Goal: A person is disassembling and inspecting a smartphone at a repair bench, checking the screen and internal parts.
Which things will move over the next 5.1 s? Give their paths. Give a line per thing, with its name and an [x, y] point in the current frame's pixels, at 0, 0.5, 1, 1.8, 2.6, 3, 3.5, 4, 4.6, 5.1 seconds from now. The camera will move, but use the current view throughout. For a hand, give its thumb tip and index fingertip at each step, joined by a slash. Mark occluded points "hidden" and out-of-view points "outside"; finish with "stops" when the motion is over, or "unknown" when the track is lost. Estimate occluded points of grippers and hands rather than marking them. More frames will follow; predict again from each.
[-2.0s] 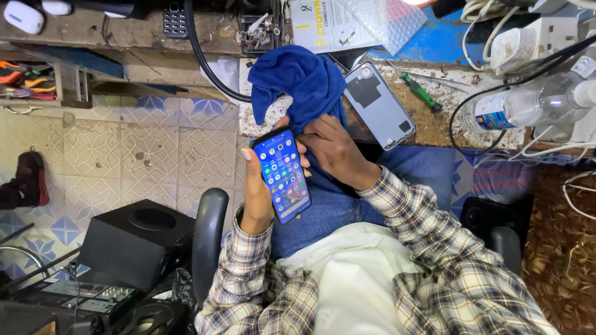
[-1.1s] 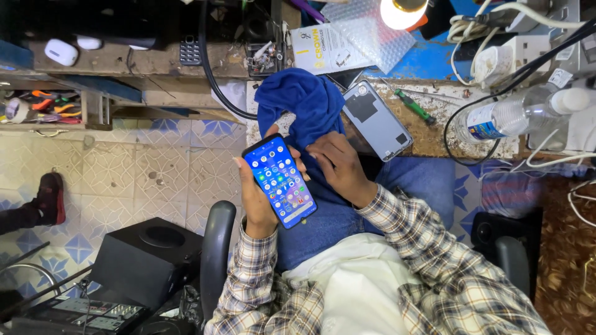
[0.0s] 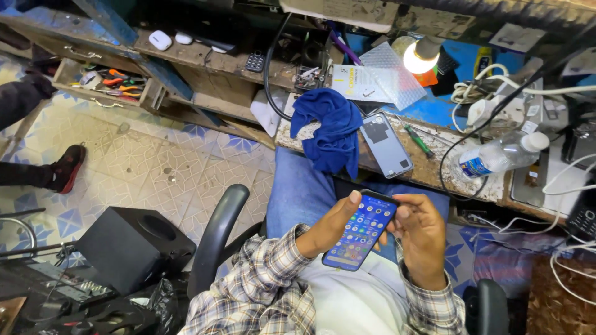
smartphone with lit screen: [359, 231] [364, 236] [366, 233] [363, 237] [359, 247] [362, 240] [363, 214] [362, 223] [362, 232] [360, 229]
left hand: [358, 192]/[389, 225] [373, 198]/[399, 223] [377, 196]/[398, 224] [382, 199]/[396, 228] [386, 217]/[399, 231] [380, 204]/[390, 231] [351, 162]/[389, 224] [353, 176]/[393, 209] [371, 189]/[398, 215] [367, 188]/[395, 215]
right hand: [402, 208]/[397, 199] [398, 206]/[402, 212] [396, 204]/[396, 208] [387, 205]/[396, 214] [376, 202]/[388, 218] [423, 188]/[410, 178] [420, 199]/[415, 191] [403, 198]/[396, 194] [401, 177]/[387, 172] [379, 189]/[375, 183]

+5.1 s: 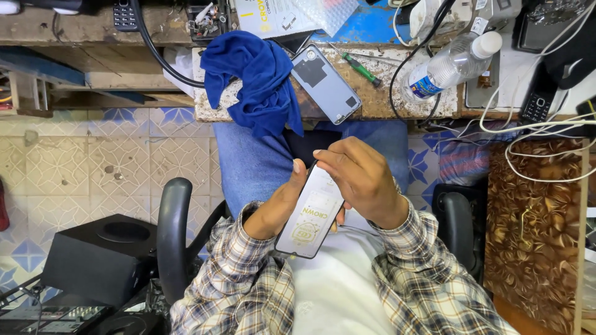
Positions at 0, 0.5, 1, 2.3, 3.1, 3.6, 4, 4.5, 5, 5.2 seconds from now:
left hand: [306, 162]/[347, 176] [307, 162]/[348, 177] [309, 162]/[350, 178] [322, 177]/[359, 195] [347, 193]/[344, 200] [344, 193]/[348, 202] [321, 183]/[351, 196] [297, 162]/[351, 187] [305, 168]/[350, 183] [306, 169]/[349, 179]
right hand: [319, 161]/[313, 155] [317, 161]/[314, 155] [322, 156]/[316, 152] [331, 164]/[335, 169] [337, 175]/[341, 177] [336, 189]/[336, 180] [344, 181]/[335, 174] [366, 182]/[349, 164] [354, 169]/[345, 160] [349, 171]/[348, 162]

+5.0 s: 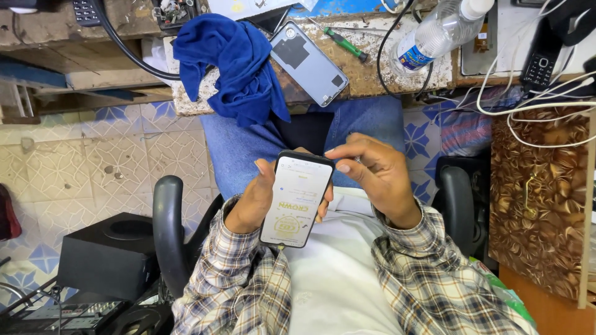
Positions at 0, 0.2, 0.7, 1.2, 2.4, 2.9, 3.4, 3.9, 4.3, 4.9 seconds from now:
smartphone with lit screen: [297, 199] [298, 199] [293, 196] [270, 169] [219, 166] [221, 165] [208, 169] [175, 171] [200, 157] [213, 152]
white charging cable: [526, 108] [526, 108] [526, 108] [526, 108] [526, 108] [526, 108] [526, 108] [526, 108] [526, 108] [571, 141]
left hand: [280, 169]/[334, 177] [282, 169]/[333, 173] [265, 153]/[324, 187] [219, 126]/[294, 134] [149, 160]/[204, 133] [148, 160]/[210, 134] [136, 166]/[197, 137] [92, 178]/[134, 135] [124, 160]/[168, 116] [149, 153]/[194, 113]
right hand: [337, 162]/[328, 153] [333, 164]/[331, 154] [370, 149]/[362, 155] [325, 168]/[302, 144] [281, 213]/[245, 217] [284, 214]/[246, 220] [288, 218]/[252, 223] [337, 195]/[320, 193] [416, 169]/[412, 157] [534, 95]/[539, 96]

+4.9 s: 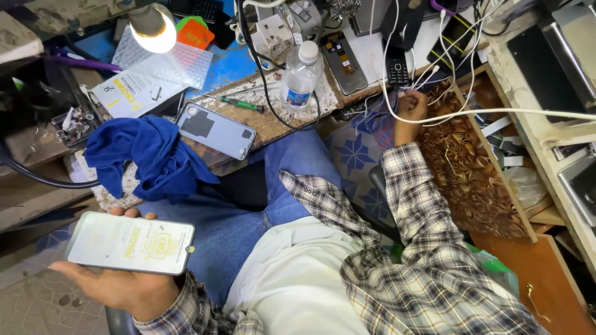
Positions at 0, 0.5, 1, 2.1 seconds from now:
smartphone with lit screen: [130, 243] [139, 242] [140, 242] [149, 235]
white charging cable: [433, 119] [408, 92] [404, 84] [428, 126]
left hand: [56, 271]/[101, 215] [60, 263]/[104, 214] [64, 260]/[101, 215] [80, 253]/[121, 207]
right hand: [403, 94]/[407, 93] [399, 85]/[405, 84] [397, 85]/[403, 84] [406, 62]/[422, 58]

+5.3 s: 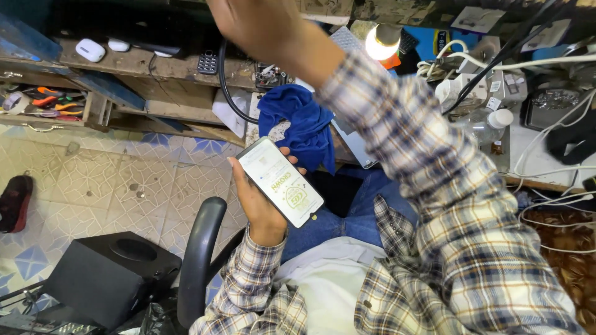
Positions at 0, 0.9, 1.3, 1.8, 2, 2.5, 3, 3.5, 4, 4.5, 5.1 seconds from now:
smartphone with lit screen: [279, 181] [316, 194] [339, 204] [337, 201] [343, 206] [362, 225] [361, 232] [363, 231] [358, 233] [363, 233] [358, 237]
left hand: [229, 159]/[276, 145] [264, 171]/[319, 148] [285, 178]/[356, 173] [291, 174]/[353, 171] [306, 179]/[361, 174] [345, 192]/[388, 200] [368, 201]/[393, 217] [367, 203]/[390, 219] [367, 204]/[385, 206] [370, 212]/[389, 205] [364, 216]/[380, 226]
right hand: [220, 5]/outside [358, 209]/[351, 205] [355, 192]/[359, 206] [356, 192]/[358, 166] [361, 188]/[359, 156] [385, 186]/[371, 184] [375, 199]/[374, 195] [369, 197]/[368, 195] [359, 201]/[363, 196] [383, 191]/[370, 197] [373, 205]/[369, 206]

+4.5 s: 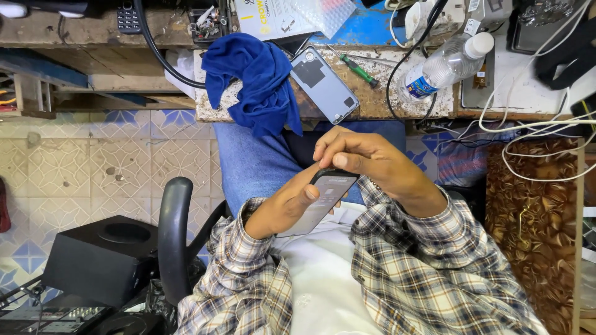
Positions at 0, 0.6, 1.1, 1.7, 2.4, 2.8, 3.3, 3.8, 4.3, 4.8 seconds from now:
smartphone with lit screen: [318, 203] [314, 207] [318, 200] [284, 165] [259, 161] [244, 160] [238, 159] [249, 160] [250, 161] [261, 154]
left hand: [321, 181]/[349, 167] [318, 184]/[342, 189] [310, 167]/[336, 163] [241, 127]/[292, 121] [202, 135]/[256, 122] [177, 140]/[240, 120] [170, 142]/[230, 117] [183, 135]/[239, 117] [183, 136]/[239, 118] [202, 140]/[246, 99]
right hand: [334, 154]/[323, 162] [324, 172]/[322, 173] [323, 142]/[320, 156] [295, 193]/[279, 174] [282, 226]/[272, 196] [278, 239]/[265, 199] [282, 244]/[267, 206] [297, 243]/[282, 207] [288, 240]/[274, 211] [325, 186]/[312, 160]

